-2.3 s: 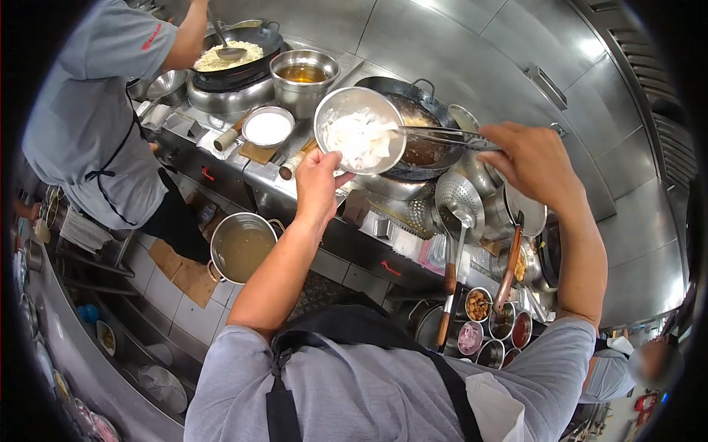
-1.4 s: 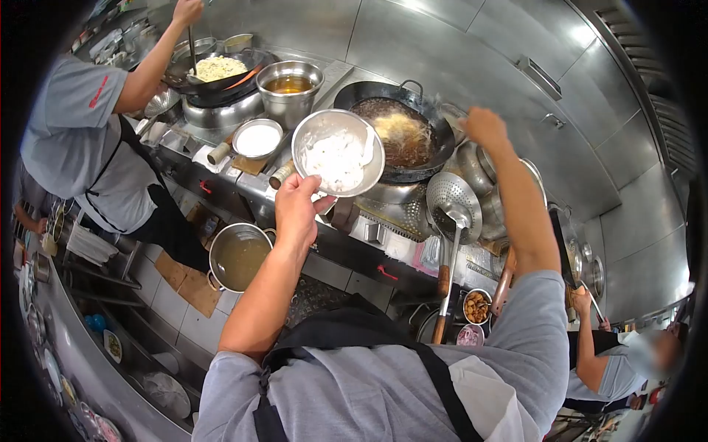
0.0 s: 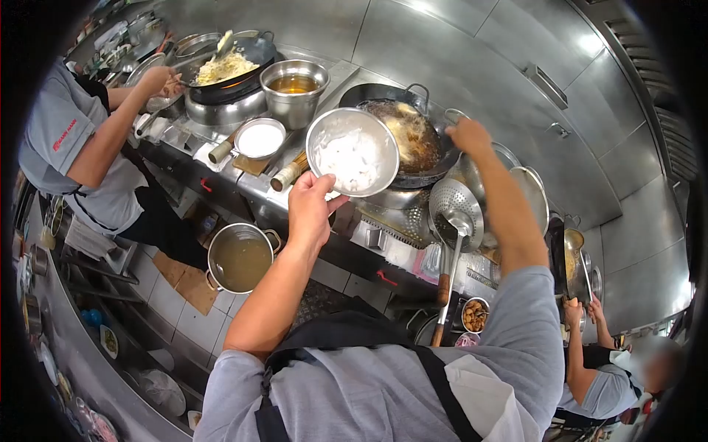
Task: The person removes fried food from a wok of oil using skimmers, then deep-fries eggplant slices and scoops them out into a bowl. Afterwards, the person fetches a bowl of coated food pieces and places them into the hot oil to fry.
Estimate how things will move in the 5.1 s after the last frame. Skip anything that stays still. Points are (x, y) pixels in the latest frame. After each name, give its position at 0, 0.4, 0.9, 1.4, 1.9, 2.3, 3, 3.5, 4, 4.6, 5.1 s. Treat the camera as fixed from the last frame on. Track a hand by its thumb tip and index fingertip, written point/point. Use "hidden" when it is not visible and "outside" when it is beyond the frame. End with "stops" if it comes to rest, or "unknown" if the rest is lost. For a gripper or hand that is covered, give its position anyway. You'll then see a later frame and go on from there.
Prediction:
steel mixing bowl: (352, 152) (341, 131) (348, 148) (350, 150) (358, 137) (367, 143) (354, 164) (365, 145) (351, 169) (323, 139) (332, 140)
metal tongs: (438, 124) (395, 122) (429, 110) (448, 99) (394, 130) (395, 148) (413, 114) (392, 130) (438, 108) (389, 123) (431, 119)
white coated food piece: hidden (337, 120) (370, 97) hidden hidden hidden hidden hidden hidden hidden hidden
white coated food piece: hidden hidden hidden hidden hidden hidden hidden (343, 132) (387, 109) hidden hidden
left hand: (331, 174)/(331, 179) (325, 164)/(324, 178) (331, 171)/(330, 179) (333, 174)/(333, 180) (338, 169)/(332, 188) (347, 169)/(347, 175) (335, 184)/(330, 191) (328, 170)/(329, 181) (331, 187)/(334, 185) (306, 167)/(303, 178) (315, 162)/(314, 172)
right hand: (448, 131)/(459, 126) (441, 150)/(448, 118) (472, 135)/(479, 119) (457, 114)/(470, 112) (432, 156)/(438, 131) (431, 162)/(435, 141) (419, 124)/(432, 122) (435, 151)/(442, 127) (467, 126)/(471, 111) (427, 141)/(432, 115) (470, 145)/(479, 126)

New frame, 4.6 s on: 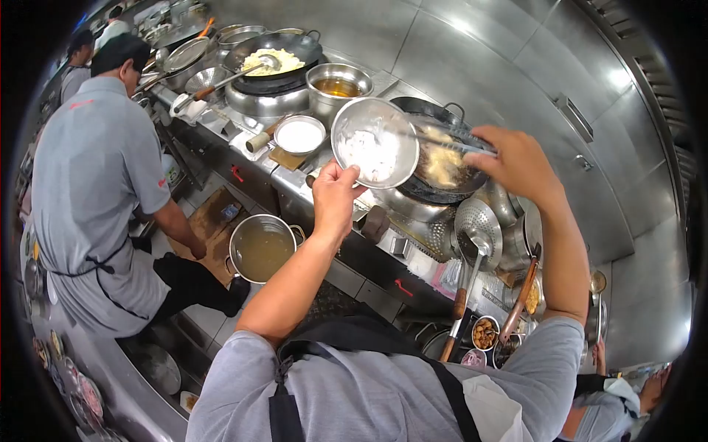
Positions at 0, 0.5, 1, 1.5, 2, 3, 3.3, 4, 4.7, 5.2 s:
steel mixing bowl: (375, 143) (382, 145) (382, 159) (373, 125) (375, 161) (387, 141) (381, 161) (384, 149) (379, 133) (380, 169)
metal tongs: (440, 137) (479, 138) (456, 137) (417, 142) (448, 134) (447, 143) (476, 116) (473, 76) (443, 140) (441, 138)
white coated food piece: hidden hidden hidden (365, 129) (419, 131) hidden hidden hidden hidden hidden
white coated food piece: hidden hidden hidden hidden hidden (388, 133) (415, 111) hidden hidden hidden
white coated food piece: hidden hidden hidden hidden hidden hidden hidden hidden (383, 132) (418, 138)
left hand: (355, 166)/(352, 176) (362, 163)/(360, 173) (360, 179)/(353, 191) (353, 156)/(352, 173) (356, 179)/(353, 190) (367, 161)/(363, 172) (363, 175)/(358, 183) (361, 169)/(359, 179) (360, 155)/(353, 172) (359, 188)/(355, 198)
right hand: (473, 158)/(478, 135) (511, 166)/(519, 150) (461, 151)/(473, 149) (450, 166)/(455, 145) (465, 145)/(471, 135) (480, 165)/(484, 146) (498, 135)/(501, 121) (483, 92)/(496, 89) (478, 163)/(483, 143) (453, 148)/(461, 142)

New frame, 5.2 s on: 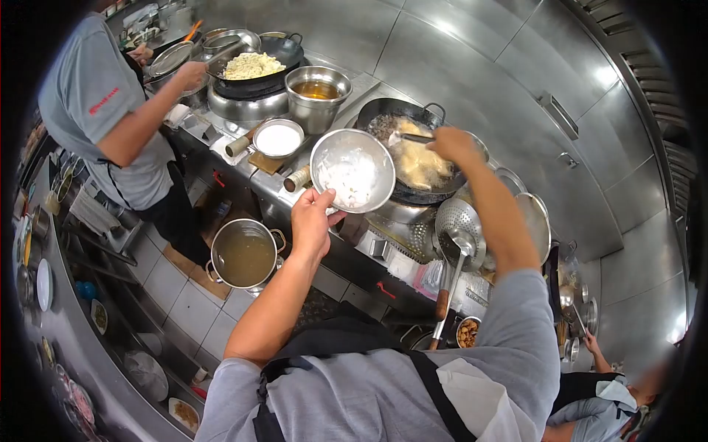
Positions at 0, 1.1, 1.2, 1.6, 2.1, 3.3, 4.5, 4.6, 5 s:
steel mixing bowl: (352, 170) (350, 151) (350, 163) (340, 164) (347, 120) (368, 145) (343, 171) (343, 167) (346, 135)
metal tongs: (417, 138) (443, 123) (447, 115) (420, 115) (392, 160) (419, 140) (408, 143) (408, 142) (409, 134)
white coated food piece: hidden (380, 121) (393, 116) hidden hidden hidden hidden hidden hidden
white coated food piece: hidden hidden hidden hidden hidden (370, 131) (383, 141) hidden hidden
left hand: (331, 190)/(327, 200) (331, 170)/(330, 175) (331, 182)/(331, 184) (320, 187)/(320, 191) (328, 155)/(326, 174) (351, 164)/(347, 170) (324, 191)/(326, 190) (322, 188)/(324, 188) (327, 161)/(328, 164)
right hand: (429, 147)/(438, 141) (477, 145)/(482, 129) (474, 134)/(480, 121) (423, 128)/(436, 127) (438, 182)/(446, 157) (445, 163)/(455, 146) (425, 152)/(431, 142) (419, 153)/(428, 145) (446, 154)/(453, 129)

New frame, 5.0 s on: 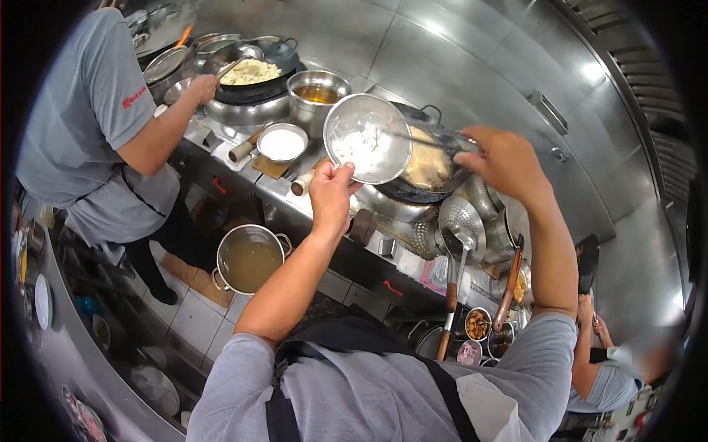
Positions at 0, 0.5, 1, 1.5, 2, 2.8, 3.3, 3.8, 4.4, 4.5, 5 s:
steel mixing bowl: (367, 138) (367, 158) (356, 156) (382, 127) (363, 162) (378, 121) (372, 156) (359, 121) (377, 169) (381, 173) (344, 129)
metal tongs: (429, 138) (454, 120) (426, 88) (425, 131) (437, 131) (430, 144) (451, 135) (413, 144) (454, 138) (445, 145) (400, 155)
left hand: (349, 163)/(350, 166) (353, 175)/(353, 175) (338, 176)/(340, 178) (354, 150)/(353, 162) (344, 182)/(346, 182) (354, 151)/(355, 163) (350, 174)/(350, 181) (338, 155)/(336, 175) (356, 185)/(357, 192) (358, 189)/(360, 195) (318, 157)/(321, 164)
right hand: (464, 156)/(468, 133) (478, 140)/(482, 127) (436, 108)/(447, 101) (457, 153)/(461, 134) (448, 141)/(455, 135) (463, 166)/(467, 145) (453, 146)/(463, 142) (450, 165)/(453, 140) (468, 150)/(474, 140) (455, 155)/(465, 148) (444, 174)/(443, 145)

